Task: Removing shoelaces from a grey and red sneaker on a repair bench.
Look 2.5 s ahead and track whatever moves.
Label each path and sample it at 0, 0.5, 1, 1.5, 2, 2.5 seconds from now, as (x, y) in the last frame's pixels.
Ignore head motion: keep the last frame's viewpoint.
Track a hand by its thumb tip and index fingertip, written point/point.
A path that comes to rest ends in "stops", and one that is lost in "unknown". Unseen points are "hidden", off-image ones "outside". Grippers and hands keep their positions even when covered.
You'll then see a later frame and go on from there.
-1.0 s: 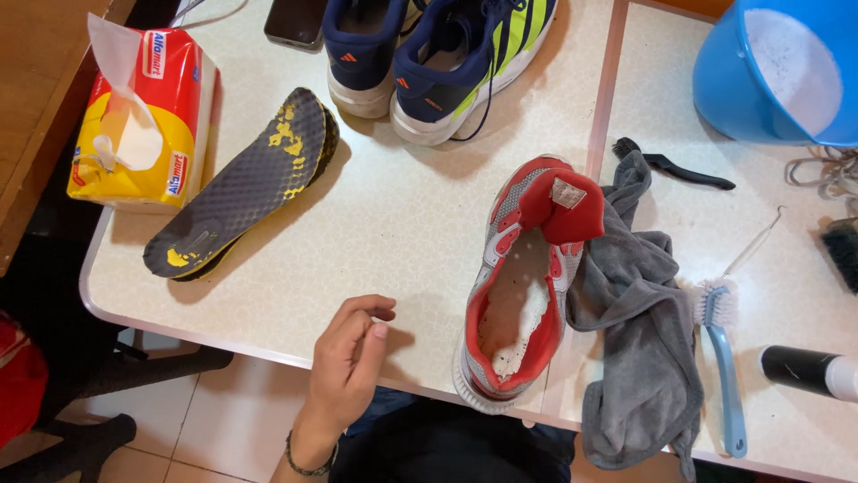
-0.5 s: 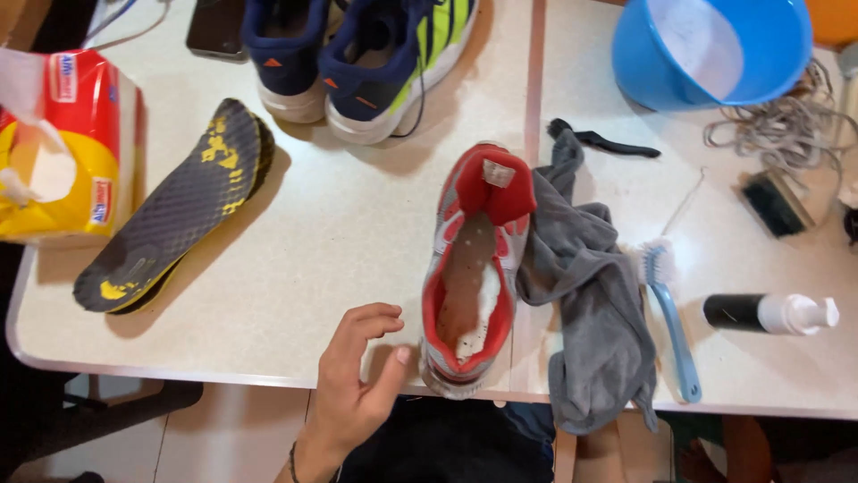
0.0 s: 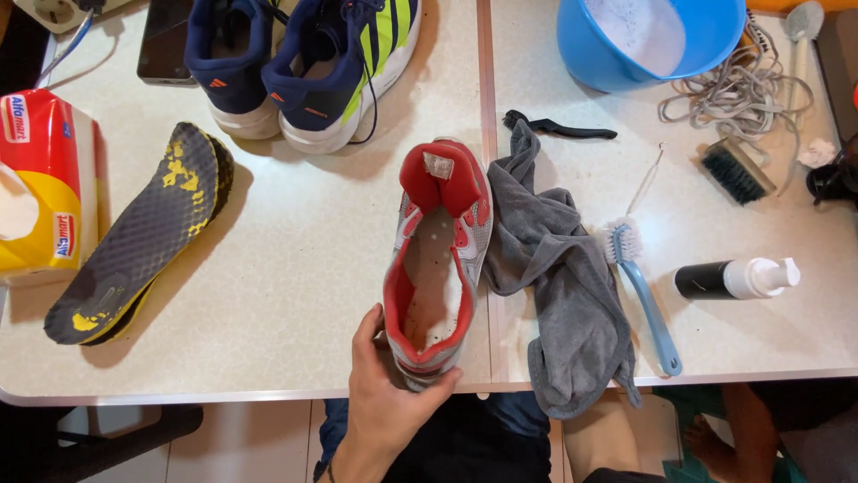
grey and red sneaker: (436, 262) (385, 246) (374, 262) (383, 269) (386, 260) (390, 240)
left hand: (454, 378)/(374, 306) (361, 341)/(336, 290) (357, 349)/(296, 297) (379, 356)/(312, 301) (377, 350)/(312, 296) (381, 322)/(318, 282)

